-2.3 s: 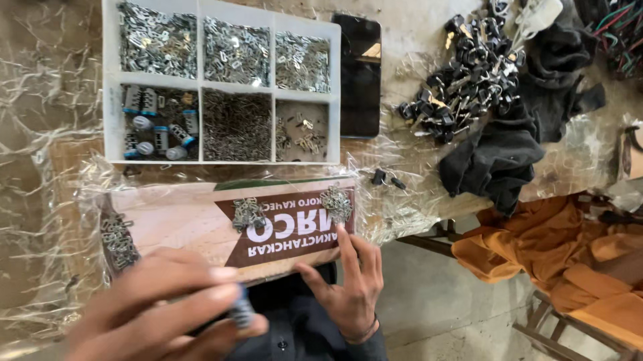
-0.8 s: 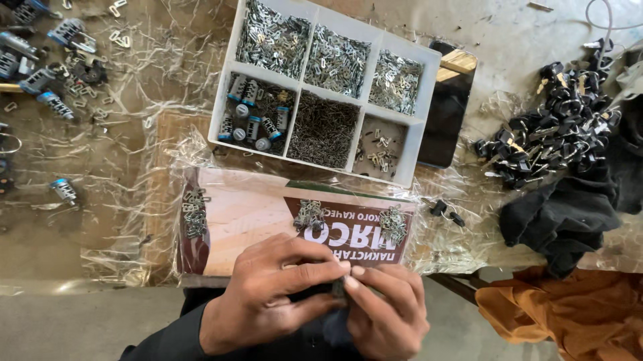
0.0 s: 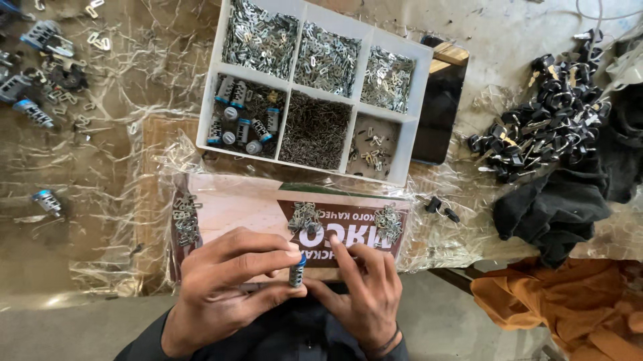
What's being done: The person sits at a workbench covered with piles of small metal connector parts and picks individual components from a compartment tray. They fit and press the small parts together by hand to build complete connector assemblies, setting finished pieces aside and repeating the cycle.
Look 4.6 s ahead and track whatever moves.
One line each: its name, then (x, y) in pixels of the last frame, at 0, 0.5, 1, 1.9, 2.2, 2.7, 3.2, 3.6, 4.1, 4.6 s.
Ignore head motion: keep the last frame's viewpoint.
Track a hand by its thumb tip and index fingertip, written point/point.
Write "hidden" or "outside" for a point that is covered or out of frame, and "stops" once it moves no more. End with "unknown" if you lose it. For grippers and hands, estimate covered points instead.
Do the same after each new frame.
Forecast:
grey lock cylinder with blue cap: (297, 270) (304, 275) (321, 279) (321, 279) (315, 269) (310, 264) (208, 258) (188, 257) (284, 280) (299, 276)
left hand: (297, 289)/(293, 253) (303, 293)/(300, 258) (316, 300)/(319, 265) (312, 291)/(323, 261) (305, 279)/(311, 254) (302, 268)/(310, 250) (217, 274)/(192, 248) (202, 275)/(166, 246) (288, 295)/(276, 261) (301, 295)/(294, 258)
right hand: (308, 277)/(334, 238) (323, 283)/(339, 249) (347, 276)/(363, 277) (333, 270)/(340, 261) (328, 262)/(334, 258) (325, 264)/(331, 247) (251, 262)/(254, 238) (228, 257)/(234, 204) (311, 277)/(320, 275) (311, 275)/(320, 272)

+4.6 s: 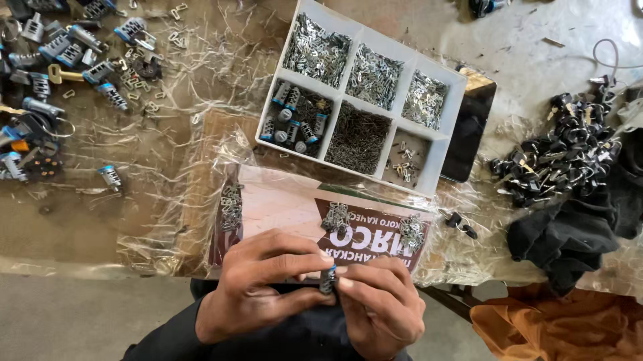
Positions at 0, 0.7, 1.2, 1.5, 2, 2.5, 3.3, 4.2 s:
grey lock cylinder with blue cap: (328, 279) (267, 261) (231, 249) (262, 262) (311, 280) (309, 272) (328, 287) (330, 286)
left hand: (327, 298)/(326, 260) (273, 278)/(257, 244) (238, 264)/(212, 231) (268, 272)/(259, 238) (312, 297)/(309, 263) (311, 289)/(305, 253) (323, 306)/(327, 269) (326, 300)/(331, 269)
right hand: (335, 280)/(346, 277) (286, 256)/(289, 239) (249, 242)/(245, 204) (286, 281)/(299, 249) (322, 279)/(337, 267) (307, 288)/(330, 256) (348, 297)/(357, 291) (339, 291)/(340, 286)

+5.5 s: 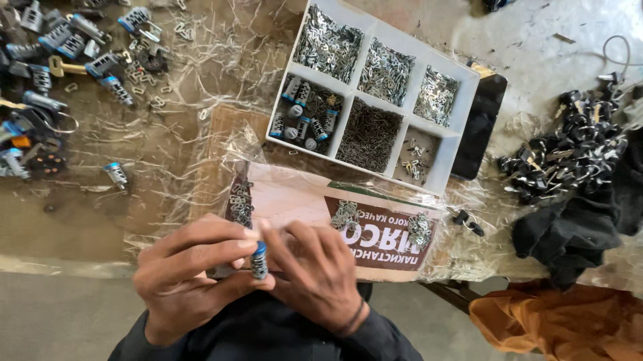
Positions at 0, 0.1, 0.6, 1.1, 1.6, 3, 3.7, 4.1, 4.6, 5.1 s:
grey lock cylinder with blue cap: (259, 260) (247, 260) (288, 272) (341, 285) (346, 287) (343, 281) (348, 288) (347, 280) (341, 260) (337, 246)
pair of black-headed keys: (467, 222) (467, 222) (467, 222) (467, 222) (467, 222) (467, 222) (467, 222) (467, 222) (467, 222) (446, 249)
left hand: (266, 276)/(243, 243) (256, 273)/(233, 242) (290, 280)/(281, 250) (337, 301)/(339, 265) (345, 309)/(347, 267) (340, 303)/(343, 266) (345, 310)/(351, 269) (341, 298)/(350, 262) (342, 282)/(369, 264) (335, 247)/(344, 230)
right hand: (264, 268)/(268, 227) (248, 262)/(252, 216) (314, 298)/(322, 289) (348, 289)/(361, 288) (350, 292)/(364, 289) (353, 289)/(363, 287) (351, 294)/(381, 299) (354, 288)/(385, 273) (371, 276)/(377, 265) (441, 249)/(447, 240)

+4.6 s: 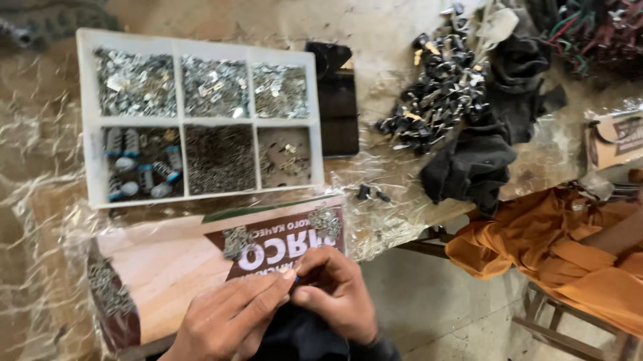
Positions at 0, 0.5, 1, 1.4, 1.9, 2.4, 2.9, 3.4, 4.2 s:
grey lock cylinder with blue cap: (263, 280) (265, 264) (256, 258) (246, 255) (247, 260) (253, 271) (256, 272) (269, 273) (229, 250)
pair of black-headed keys: (373, 194) (364, 224) (300, 253) (279, 250) (287, 253) (279, 263) (284, 264) (298, 263) (306, 257)
left hand: (272, 300)/(285, 274) (264, 265)/(264, 246) (250, 265)/(258, 246) (239, 269)/(247, 251) (247, 261)/(257, 245) (249, 271)/(247, 261) (250, 276)/(244, 267) (260, 286)/(254, 273) (220, 269)/(219, 247)
right hand: (302, 281)/(306, 267) (365, 224)/(368, 213) (302, 253)/(310, 241) (283, 250)/(289, 239) (289, 257)/(296, 244) (280, 261)/(287, 254) (285, 266)/(290, 252) (302, 261)/(313, 257) (322, 243)/(316, 229)

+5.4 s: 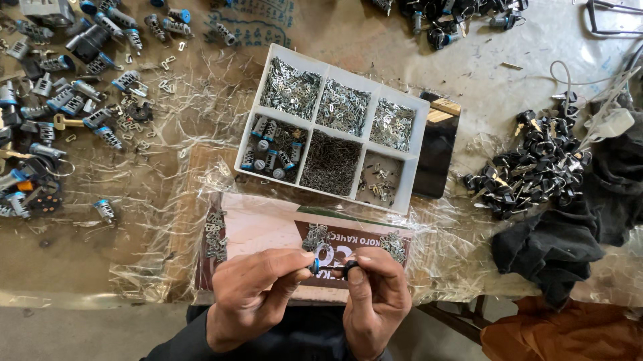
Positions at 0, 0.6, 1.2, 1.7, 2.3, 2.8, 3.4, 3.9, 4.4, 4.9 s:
grey lock cylinder with blue cap: (309, 267) (311, 268) (320, 269) (318, 267) (440, 42) hidden hidden hidden hidden hidden
pair of black-headed keys: (350, 270) (349, 274) (337, 271) (331, 275) (441, 72) hidden hidden hidden hidden hidden
pair of black-headed keys: hidden hidden hidden hidden hidden hidden (419, 234) (350, 278) (367, 284) (364, 280)
left hand: (305, 268)/(305, 254) (303, 270)/(306, 256) (317, 276)/(313, 257) (317, 280)/(311, 256) (275, 246)/(270, 232) (273, 243)/(287, 227) (323, 255)/(329, 216) (303, 265)/(320, 258) (331, 277)/(344, 270) (338, 272)/(345, 261)
right hand: (356, 270)/(364, 259) (355, 275)/(363, 267) (337, 272)/(345, 264) (341, 271)/(345, 262) (446, 117)/(442, 99) (516, 126)/(542, 113) (415, 235)/(420, 222) (344, 291)/(359, 268) (354, 287)/(363, 273) (357, 280)/(366, 261)

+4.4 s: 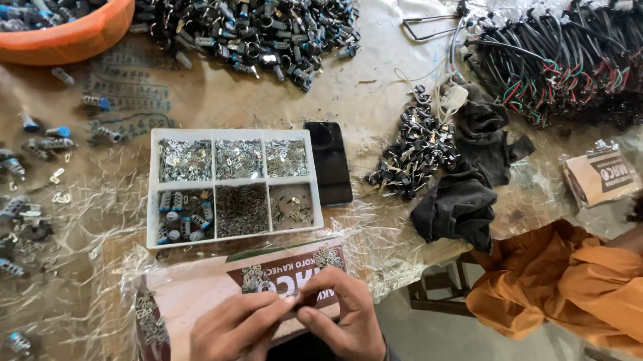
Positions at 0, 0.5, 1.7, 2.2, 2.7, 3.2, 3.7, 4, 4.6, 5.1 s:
pair of black-headed keys: (299, 302) (295, 299) (359, 230) stops
grey lock cylinder with blue cap: hidden hidden hidden hidden (268, 255) (266, 249) (239, 226) (237, 218) (237, 223) (233, 222)
left hand: (279, 311)/(284, 299) (280, 303)/(280, 291) (173, 227)/(173, 215) (287, 292)/(276, 274) (275, 286)/(271, 248) (266, 270)/(258, 235) (246, 241)/(227, 213) (241, 237)/(221, 210) (243, 236)/(225, 209) (239, 237)/(219, 210)
right hand: (301, 311)/(305, 295) (302, 304)/(302, 282) (365, 231)/(373, 219) (292, 279)/(286, 260) (277, 277)/(271, 225) (276, 260)/(270, 232) (272, 211)/(275, 194) (246, 203)/(247, 199) (257, 214)/(262, 218) (241, 217)/(240, 202)

